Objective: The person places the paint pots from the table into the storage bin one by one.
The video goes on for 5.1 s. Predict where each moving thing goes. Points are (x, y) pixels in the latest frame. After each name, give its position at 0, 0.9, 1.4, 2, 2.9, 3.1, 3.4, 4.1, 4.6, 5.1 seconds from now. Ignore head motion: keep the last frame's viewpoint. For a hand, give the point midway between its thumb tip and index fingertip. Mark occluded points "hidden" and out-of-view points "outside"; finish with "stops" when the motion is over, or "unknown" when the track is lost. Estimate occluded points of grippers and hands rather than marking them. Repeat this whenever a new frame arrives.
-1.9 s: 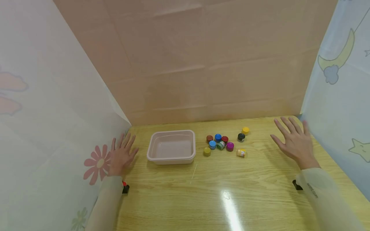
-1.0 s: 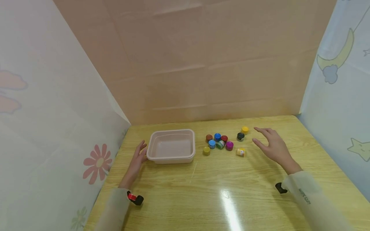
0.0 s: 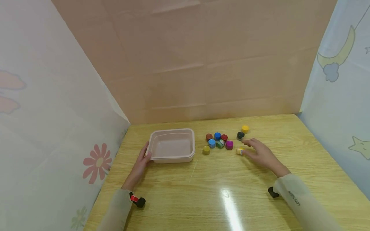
pink plastic storage bin: (171, 146) (171, 146) (171, 146) (172, 146) (179, 147) (180, 147) stops
yellow paint pot: (240, 151) (241, 150) (241, 149) (241, 148) (228, 133) (223, 131) (216, 129) (199, 128) (185, 132) (172, 139)
left hand: (151, 148) (151, 149) (152, 149) (152, 149) (159, 149) (160, 149) (160, 149) stops
right hand: (246, 148) (241, 150) (241, 150) (241, 149) (230, 133) (225, 131) (218, 128) (201, 128) (187, 132) (174, 140)

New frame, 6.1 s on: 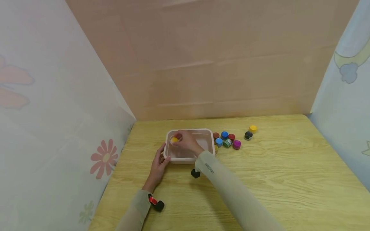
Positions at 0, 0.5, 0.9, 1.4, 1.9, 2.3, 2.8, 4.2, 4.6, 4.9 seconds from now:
right hand: (175, 141) (177, 141) (176, 143) (178, 143) (193, 135) (225, 127) (251, 129) (251, 135) (252, 133) (252, 130)

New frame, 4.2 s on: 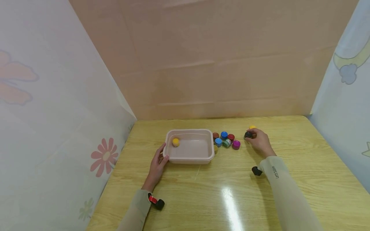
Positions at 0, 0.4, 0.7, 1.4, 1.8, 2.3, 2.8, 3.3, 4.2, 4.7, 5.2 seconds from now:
black paint pot: (248, 135) (248, 133) (248, 131) (247, 124) (248, 122) (246, 122) (243, 121) (237, 122) (215, 126) (199, 130) (185, 136)
right hand: (251, 136) (251, 133) (251, 131) (251, 123) (250, 121) (248, 120) (244, 119) (240, 120) (218, 123) (203, 128) (187, 136)

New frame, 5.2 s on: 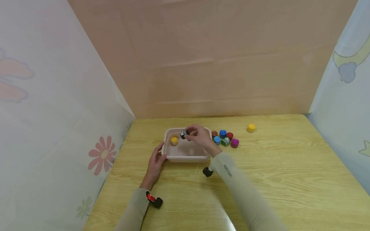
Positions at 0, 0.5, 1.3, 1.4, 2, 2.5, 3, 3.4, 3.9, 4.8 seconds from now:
black paint pot: (184, 134) (177, 141) (177, 146) (177, 146) (174, 148) stops
right hand: (187, 134) (179, 141) (178, 147) (178, 147) (177, 146) (179, 141) (205, 133) (232, 134) (239, 141) (238, 144)

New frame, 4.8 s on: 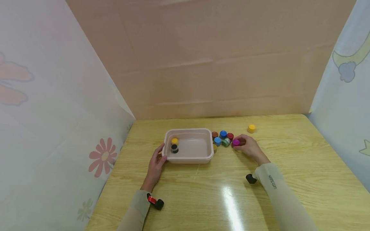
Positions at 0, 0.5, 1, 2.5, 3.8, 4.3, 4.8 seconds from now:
magenta paint pot: (236, 143) (237, 139) (237, 132) (238, 129) (224, 129) (209, 133) (190, 140)
right hand: (238, 144) (239, 141) (240, 132) (238, 128) (229, 126) (213, 133) (192, 140)

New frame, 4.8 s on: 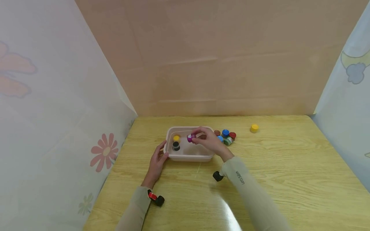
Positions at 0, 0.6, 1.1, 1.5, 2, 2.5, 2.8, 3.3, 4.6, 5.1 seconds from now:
magenta paint pot: (191, 138) (180, 147) (179, 149) (173, 152) stops
right hand: (194, 138) (181, 147) (180, 151) (179, 150) (178, 152) (177, 155) (177, 155) (176, 153) (178, 155) (181, 150)

